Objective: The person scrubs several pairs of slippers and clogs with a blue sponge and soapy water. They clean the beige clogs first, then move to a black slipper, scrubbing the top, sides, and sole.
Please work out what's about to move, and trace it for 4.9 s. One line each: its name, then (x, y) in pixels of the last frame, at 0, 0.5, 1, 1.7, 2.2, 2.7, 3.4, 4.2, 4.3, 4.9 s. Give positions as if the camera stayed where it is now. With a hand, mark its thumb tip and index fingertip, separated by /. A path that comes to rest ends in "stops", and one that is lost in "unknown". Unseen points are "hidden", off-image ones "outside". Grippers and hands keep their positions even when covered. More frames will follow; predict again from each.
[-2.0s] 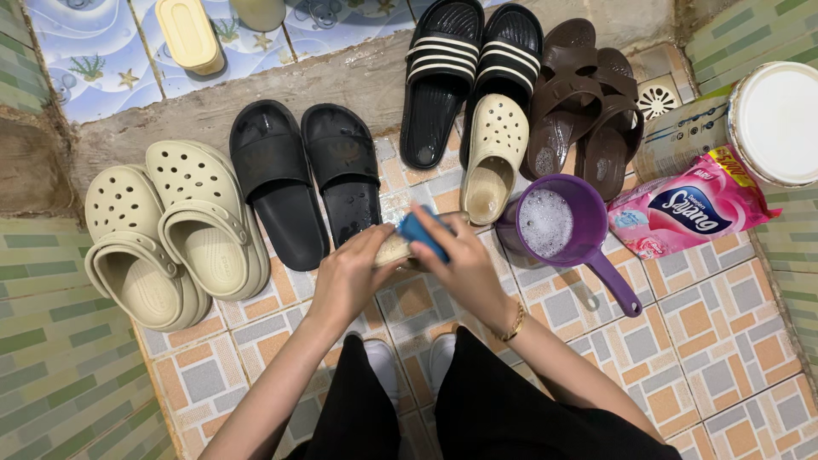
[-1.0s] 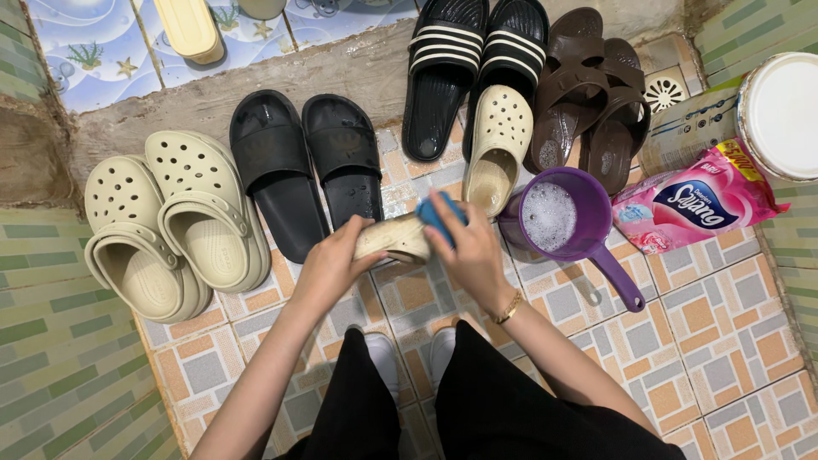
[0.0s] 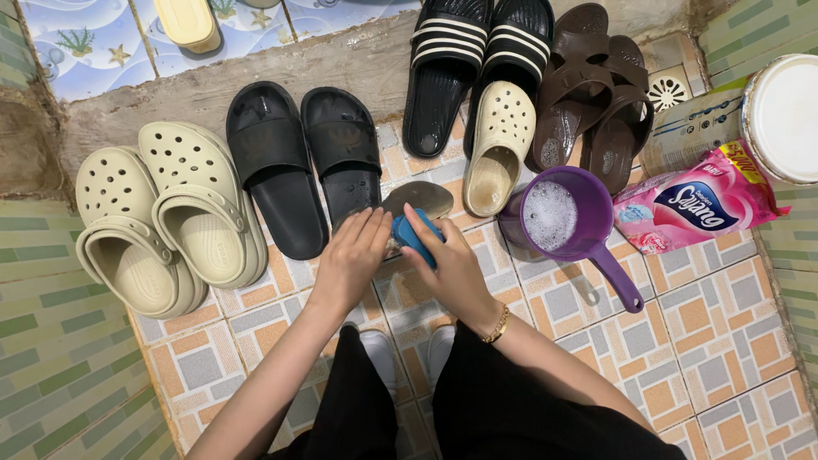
small beige strapless clog: (396, 220) (401, 222) (402, 223) (401, 230) (397, 229) (398, 233) (388, 235) (397, 235) (390, 235) (404, 230)
blue scrub brush: (415, 233) (432, 230) (438, 229) (448, 208) (447, 206) (444, 207) (415, 230) (450, 213) (423, 227) (439, 212)
left hand: (384, 250)/(384, 216) (385, 250)/(395, 218) (383, 250)/(397, 219) (391, 251)/(369, 220) (385, 251)/(365, 224) (385, 252)/(367, 224) (381, 257)/(368, 224) (383, 256)/(371, 225) (383, 255)/(371, 224) (415, 243)/(394, 209)
right hand: (406, 256)/(409, 213) (421, 242)/(423, 199) (427, 243)/(425, 204) (434, 220)/(442, 179) (432, 216)/(442, 177) (430, 217)/(438, 176) (404, 251)/(403, 211) (433, 224)/(442, 187) (407, 245)/(410, 207) (429, 219)/(440, 178)

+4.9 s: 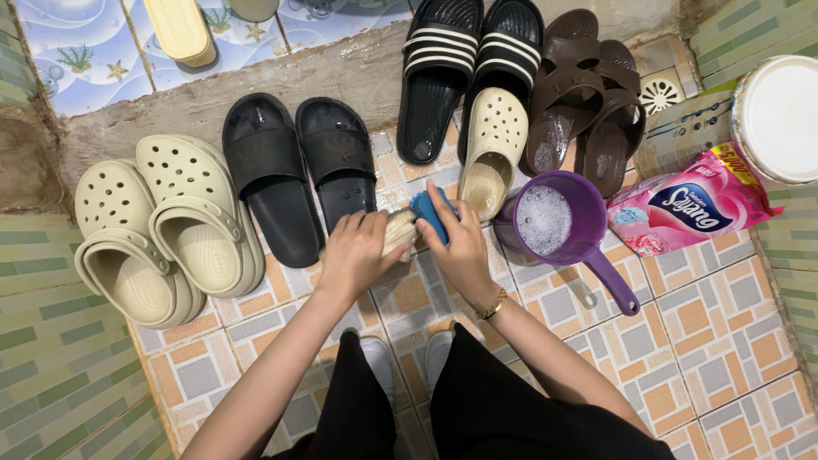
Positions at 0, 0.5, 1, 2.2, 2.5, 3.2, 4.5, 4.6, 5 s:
blue scrub brush: (429, 216) (436, 222) (447, 211) (452, 213) (430, 238) (448, 230) (417, 251) (432, 238) (422, 249)
left hand: (406, 246)/(385, 213) (393, 253)/(376, 229) (398, 252)/(379, 223) (392, 256)/(375, 226) (393, 257)/(375, 225) (399, 257)/(380, 227) (394, 256)/(384, 213) stops
right hand: (419, 223)/(429, 182) (423, 232)/(432, 189) (432, 220)/(446, 174) (437, 222)/(451, 174) (414, 255)/(423, 210) (425, 244)/(442, 199) (402, 272)/(405, 227) (413, 251)/(422, 202) (406, 269)/(412, 223)

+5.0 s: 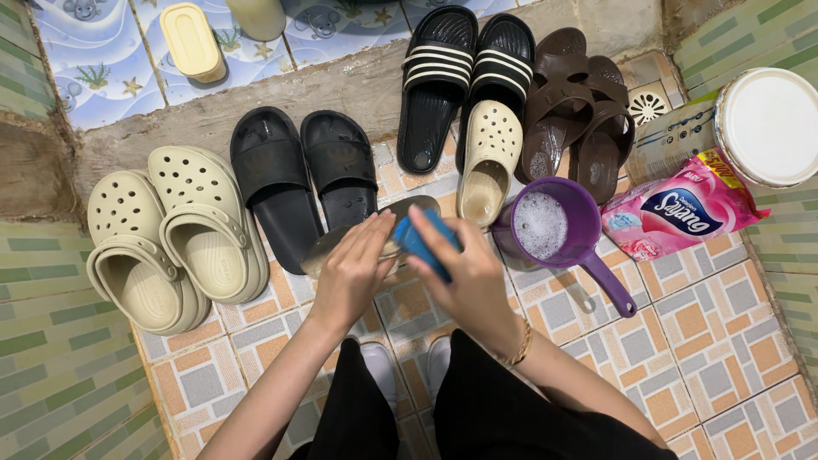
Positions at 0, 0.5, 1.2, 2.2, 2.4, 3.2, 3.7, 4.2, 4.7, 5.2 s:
small beige strapless clog: (387, 235) (393, 236) (395, 234) (399, 250) (407, 246) (394, 237) (403, 237) (402, 242) (391, 259) (396, 248)
blue scrub brush: (426, 241) (447, 220) (430, 246) (440, 227) (452, 235) (435, 234) (453, 214) (449, 215) (415, 250) (427, 232)
left hand: (394, 255)/(390, 214) (394, 261)/(391, 219) (398, 245)/(387, 208) (393, 241)/(386, 214) (402, 253)/(387, 215) (403, 252)/(391, 206) (403, 260)/(397, 211) (407, 255)/(391, 213) (375, 223)/(372, 206) (375, 216)/(367, 200)
right hand: (410, 261)/(416, 215) (432, 232)/(441, 183) (418, 270)/(426, 227) (428, 240)/(441, 191) (444, 228)/(459, 182) (414, 255)/(421, 209) (434, 229)/(446, 180) (435, 231)/(445, 182) (404, 270)/(409, 223) (414, 245)/(422, 203)

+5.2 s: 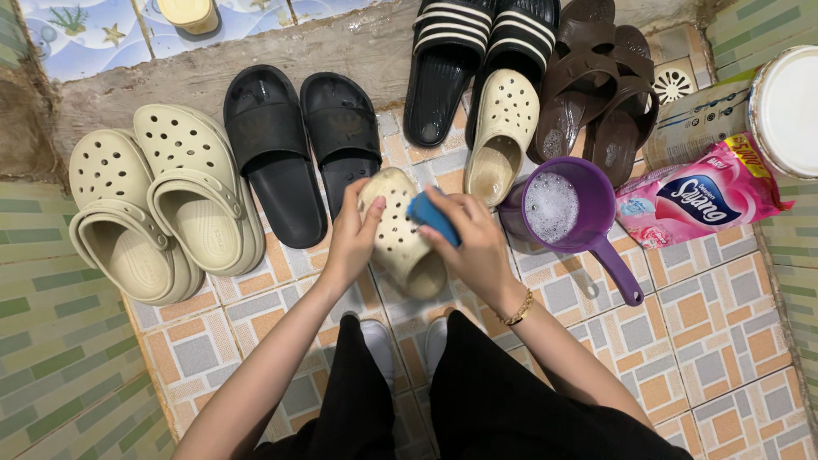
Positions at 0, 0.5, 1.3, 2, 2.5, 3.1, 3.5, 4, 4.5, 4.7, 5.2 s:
small beige strapless clog: (400, 234) (399, 211) (401, 196) (410, 203) (403, 205) (403, 203) (398, 206) (401, 219) (408, 220) stops
blue scrub brush: (435, 220) (439, 229) (449, 219) (463, 220) (437, 221) (441, 218) (437, 235) (436, 239) (444, 224) (457, 205) (453, 207)
left hand: (380, 199)/(371, 181) (382, 213)/(356, 179) (394, 226)/(385, 213) (424, 231)/(416, 220) (400, 222)/(406, 202) (399, 224)/(405, 205) (394, 217)/(399, 196) (398, 224)/(403, 203) (405, 231)/(418, 206) (407, 240)/(418, 217) (412, 233)/(418, 212)
right hand: (421, 233)/(430, 189) (436, 211)/(435, 185) (440, 220)/(450, 183) (459, 211)/(470, 181) (421, 239)/(429, 191) (425, 240)/(432, 191) (426, 260)/(425, 214) (424, 265)/(422, 220) (424, 244)/(433, 195) (437, 222)/(450, 171) (435, 225)/(448, 174)

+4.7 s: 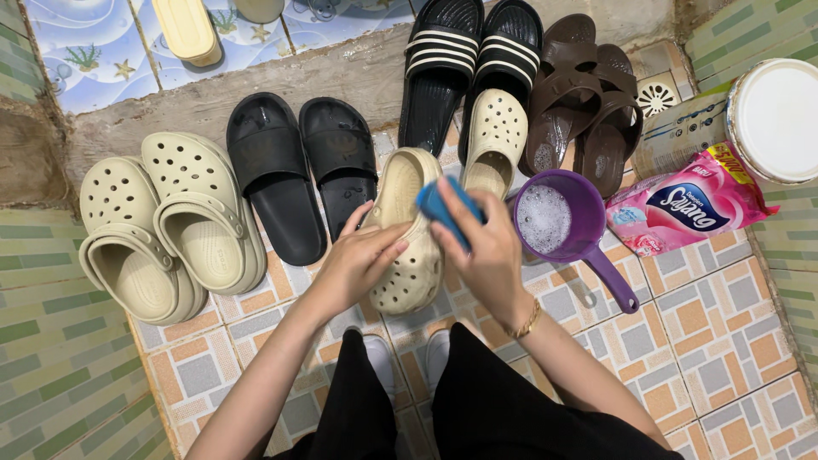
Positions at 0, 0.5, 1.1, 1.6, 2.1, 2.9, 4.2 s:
small beige strapless clog: (408, 231) (408, 232) (391, 200) (387, 198) (370, 197) (369, 200) (365, 206)
blue scrub brush: (449, 212) (445, 214) (429, 234) (439, 220) (429, 211) (412, 203) (426, 210)
left hand: (403, 247)/(413, 225) (407, 241)/(413, 220) (397, 229)/(401, 200) (400, 229)/(400, 199) (389, 216)/(383, 195) (376, 208)/(377, 206) (368, 211)/(365, 192)
right hand: (431, 228)/(441, 179) (428, 232)/(439, 183) (416, 256)/(417, 211) (422, 239)/(429, 194) (418, 230)/(424, 186) (402, 224)/(403, 185) (414, 228)/(419, 187)

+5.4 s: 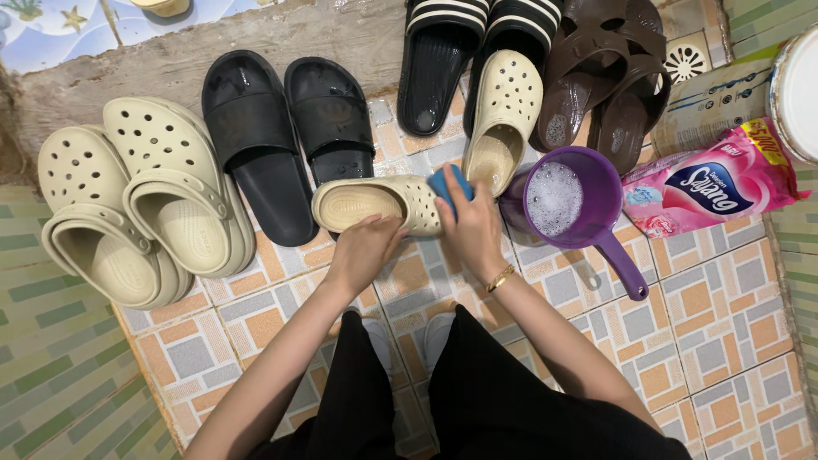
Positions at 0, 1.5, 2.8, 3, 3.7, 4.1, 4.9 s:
small beige strapless clog: (381, 207) (412, 206) (411, 208) (406, 212) (406, 204) (394, 207) (393, 202)
blue scrub brush: (451, 189) (429, 223) (400, 263) (444, 213) (472, 198) (431, 219) (430, 233)
left hand: (406, 231)/(396, 236) (387, 193)/(412, 196) (381, 192)/(407, 199) (384, 196)/(410, 201) (394, 203)/(416, 195) (408, 233)/(407, 207) (403, 232)/(404, 197)
right hand: (438, 201)/(447, 165) (416, 244)/(419, 202) (395, 282)/(384, 247) (431, 232)/(434, 188) (453, 213)/(472, 166) (419, 236)/(426, 187) (415, 252)/(424, 204)

